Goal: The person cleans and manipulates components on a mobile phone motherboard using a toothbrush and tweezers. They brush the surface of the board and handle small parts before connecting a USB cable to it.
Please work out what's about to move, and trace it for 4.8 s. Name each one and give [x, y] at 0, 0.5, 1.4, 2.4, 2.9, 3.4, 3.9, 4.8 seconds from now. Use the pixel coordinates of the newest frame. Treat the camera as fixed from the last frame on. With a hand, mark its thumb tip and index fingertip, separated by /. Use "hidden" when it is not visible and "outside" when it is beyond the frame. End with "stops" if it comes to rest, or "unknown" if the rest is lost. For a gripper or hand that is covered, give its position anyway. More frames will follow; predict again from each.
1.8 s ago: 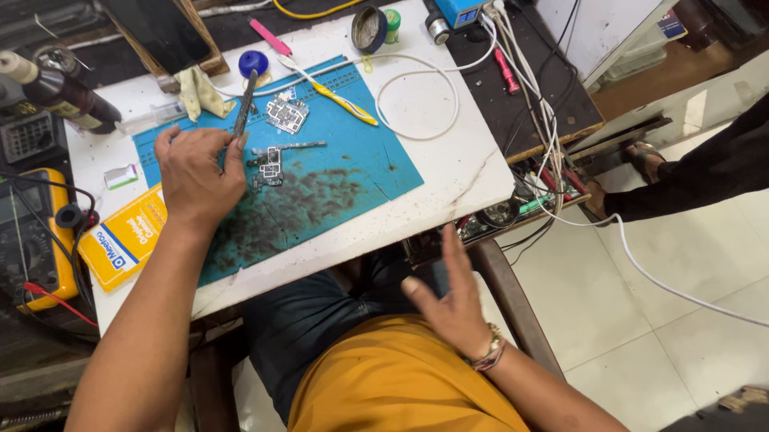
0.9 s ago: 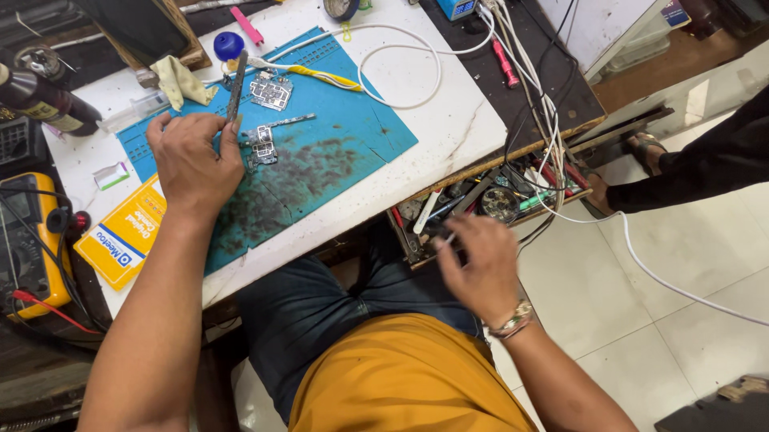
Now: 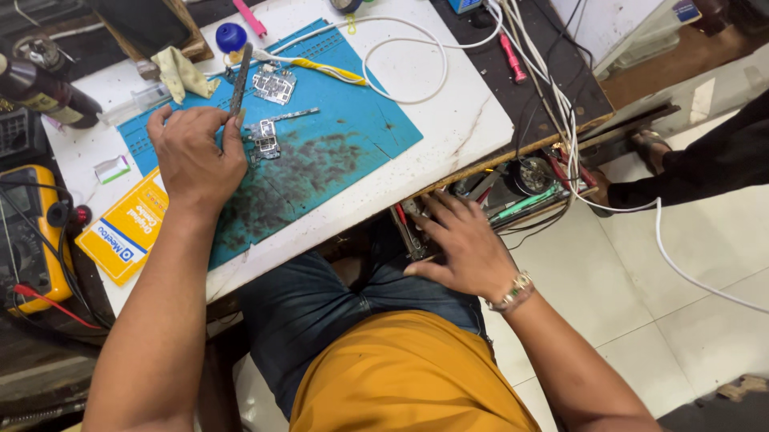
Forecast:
metal tweezers: [240, 82] [241, 84] [246, 91] [247, 112] [260, 119] [262, 126] [290, 144] [285, 135]
wooden tool drawer: [493, 204] [493, 204] [493, 204] [484, 211] [475, 207] [498, 224] [483, 210] hidden
left hand: [230, 124]/[230, 128] [232, 125]/[230, 131] [236, 133]/[235, 138] [249, 149]/[246, 156] [258, 155]/[256, 158] [257, 168]/[257, 167] [271, 180]/[263, 172] [264, 174]/[257, 170]
right hand: [409, 269]/[421, 210] [437, 230]/[461, 215] [419, 231]/[428, 209] [456, 219]/[475, 183] [421, 275]/[441, 252] [453, 271]/[474, 262] [443, 262]/[463, 241] [330, 194]/[321, 138]

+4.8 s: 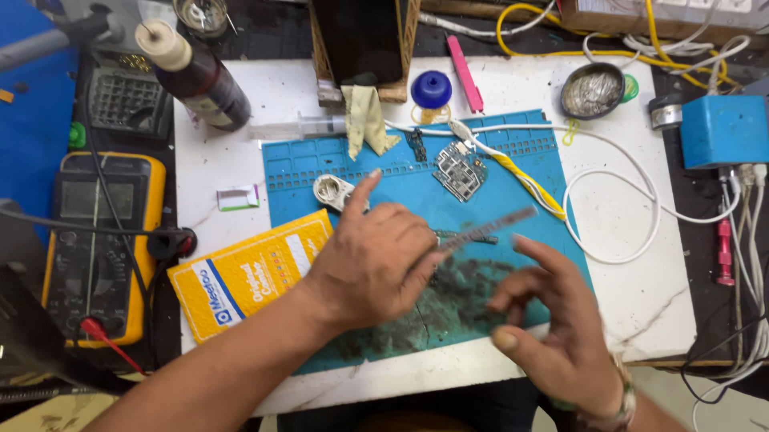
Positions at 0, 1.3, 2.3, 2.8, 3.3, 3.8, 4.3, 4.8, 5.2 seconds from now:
metal tweezers: [487, 229] [482, 232] [304, 227] [281, 286] [412, 249] [528, 216] [489, 250] [541, 210] [524, 228]
phone motherboard with long narrow arm: [440, 242] [440, 242] [440, 242] [440, 242] [440, 242] [440, 242] [440, 242] [434, 237] [429, 231]
yellow Meetoo packet: [250, 275] [250, 275] [262, 273] [286, 388] [213, 302] stops
left hand: [435, 260]/[426, 248] [438, 263]/[433, 254] outside/[75, 96] outside/[130, 0] [570, 121]/[608, 139] [421, 148]/[436, 153] [430, 170]/[446, 153] [426, 275]/[421, 216] [420, 269]/[416, 216]
right hand: [499, 325]/[521, 248] [456, 254]/[446, 238] [297, 287]/[330, 233] [307, 334]/[298, 285] [532, 150]/[506, 151] [508, 223]/[496, 227] [475, 248]/[468, 232] [510, 198]/[494, 182] [493, 226]/[488, 208]

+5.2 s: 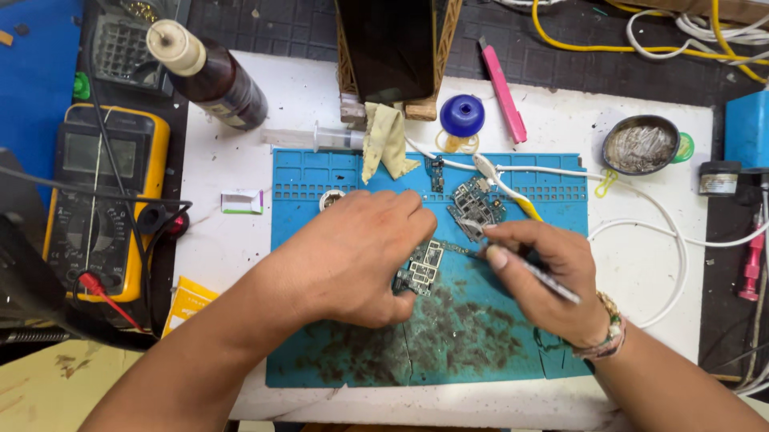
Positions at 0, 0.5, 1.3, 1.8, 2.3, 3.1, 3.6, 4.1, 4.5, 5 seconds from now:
metal tweezers: [526, 265] [507, 274] [518, 253] [520, 248] [523, 247] [508, 265] [504, 266] stops
phone motherboard with long narrow arm: [422, 266] [425, 257] [424, 263] [426, 262] [428, 251] [424, 257] stops
left hand: [408, 299]/[411, 241] [410, 289]/[408, 236] [409, 296]/[415, 234] [412, 296]/[420, 227] [427, 275]/[419, 226] [408, 290]/[420, 226] stops
right hand: [494, 256]/[492, 235] [478, 268]/[482, 246] [487, 240]/[491, 226] [489, 234]/[496, 220] [492, 233]/[496, 220] [479, 265]/[479, 247] [478, 268]/[473, 251] stops

